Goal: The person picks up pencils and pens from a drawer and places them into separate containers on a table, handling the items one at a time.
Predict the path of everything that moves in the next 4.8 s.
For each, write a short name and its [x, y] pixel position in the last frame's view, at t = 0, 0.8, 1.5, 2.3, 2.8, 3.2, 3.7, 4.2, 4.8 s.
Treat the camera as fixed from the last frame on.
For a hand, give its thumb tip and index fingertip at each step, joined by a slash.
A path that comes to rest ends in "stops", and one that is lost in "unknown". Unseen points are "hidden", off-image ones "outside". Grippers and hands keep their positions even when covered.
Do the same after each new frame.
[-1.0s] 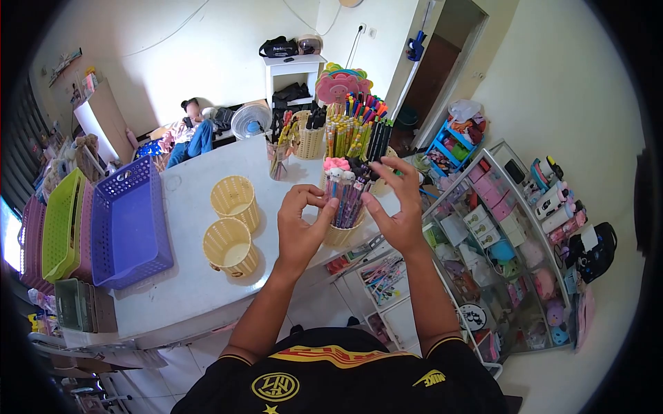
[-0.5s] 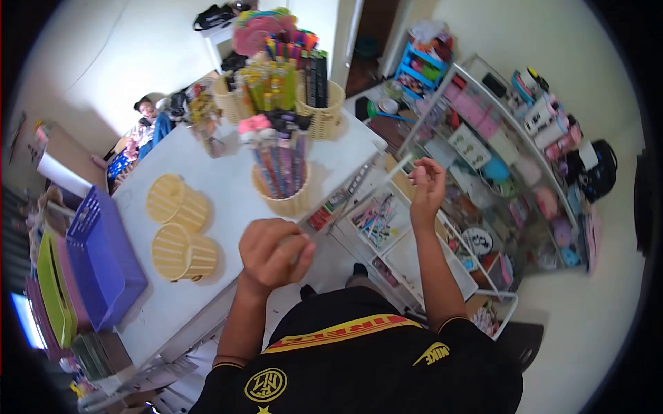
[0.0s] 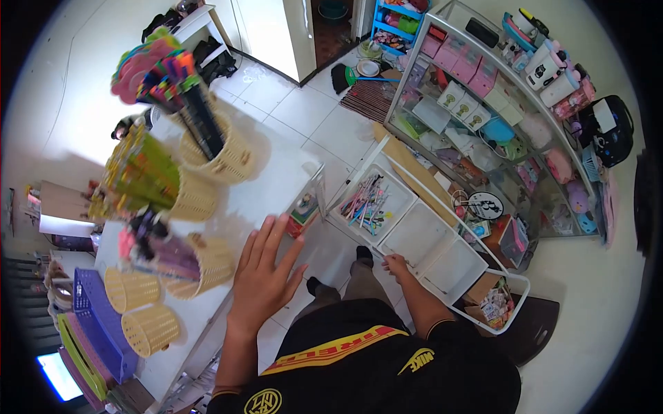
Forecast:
pink pen with black character topper: hidden hidden hidden [413, 204] [337, 244] [258, 308] [163, 312] [162, 301] [86, 379]
purple pen with white character topper: hidden hidden hidden [417, 199] [373, 191] [330, 218] [178, 249] [190, 242] [176, 251]
left hand: [303, 266]/[302, 244] [298, 255]/[278, 252] [301, 257]/[281, 252] [304, 250]/[297, 243] [337, 265]/[345, 249] [252, 303]/[275, 288] [176, 311]/[164, 285] [171, 305]/[167, 280] [83, 375]/[75, 351]
right hand: [384, 256]/[383, 258] [387, 202]/[385, 204] [374, 212]/[380, 217] [407, 198]/[409, 196] [351, 220]/[341, 208] [320, 202]/[294, 202] [154, 269]/[147, 244] [184, 280]/[203, 263] [163, 262]/[148, 238]

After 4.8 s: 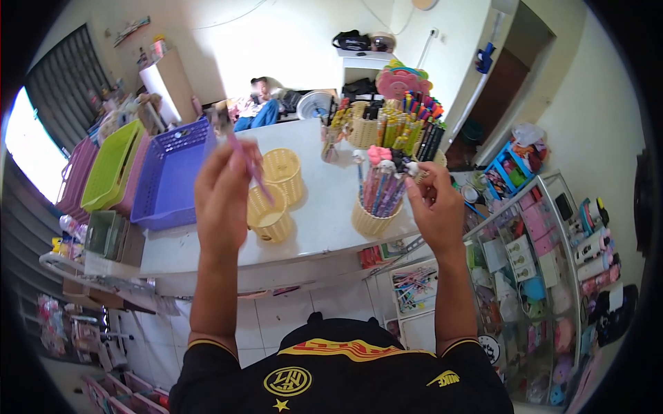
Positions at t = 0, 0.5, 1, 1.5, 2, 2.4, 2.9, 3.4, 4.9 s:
pink pen with black character topper: [245, 158] [271, 153] stops
left hand: [231, 154]/[249, 138] [271, 145]/[268, 140] [265, 147]/[260, 148] [224, 144]/[223, 143] [363, 270]/[371, 262] [349, 267]/[362, 253] [336, 258]/[344, 253] [339, 257]/[345, 254] [243, 274]/[257, 269]
right hand: [409, 183]/[420, 167] [438, 189]/[456, 168] [445, 196]/[457, 181] [447, 218]/[455, 209] [385, 343]/[386, 345] [406, 327]/[403, 330] [420, 284]/[417, 289] [429, 291]/[424, 291] [360, 187]/[386, 157]

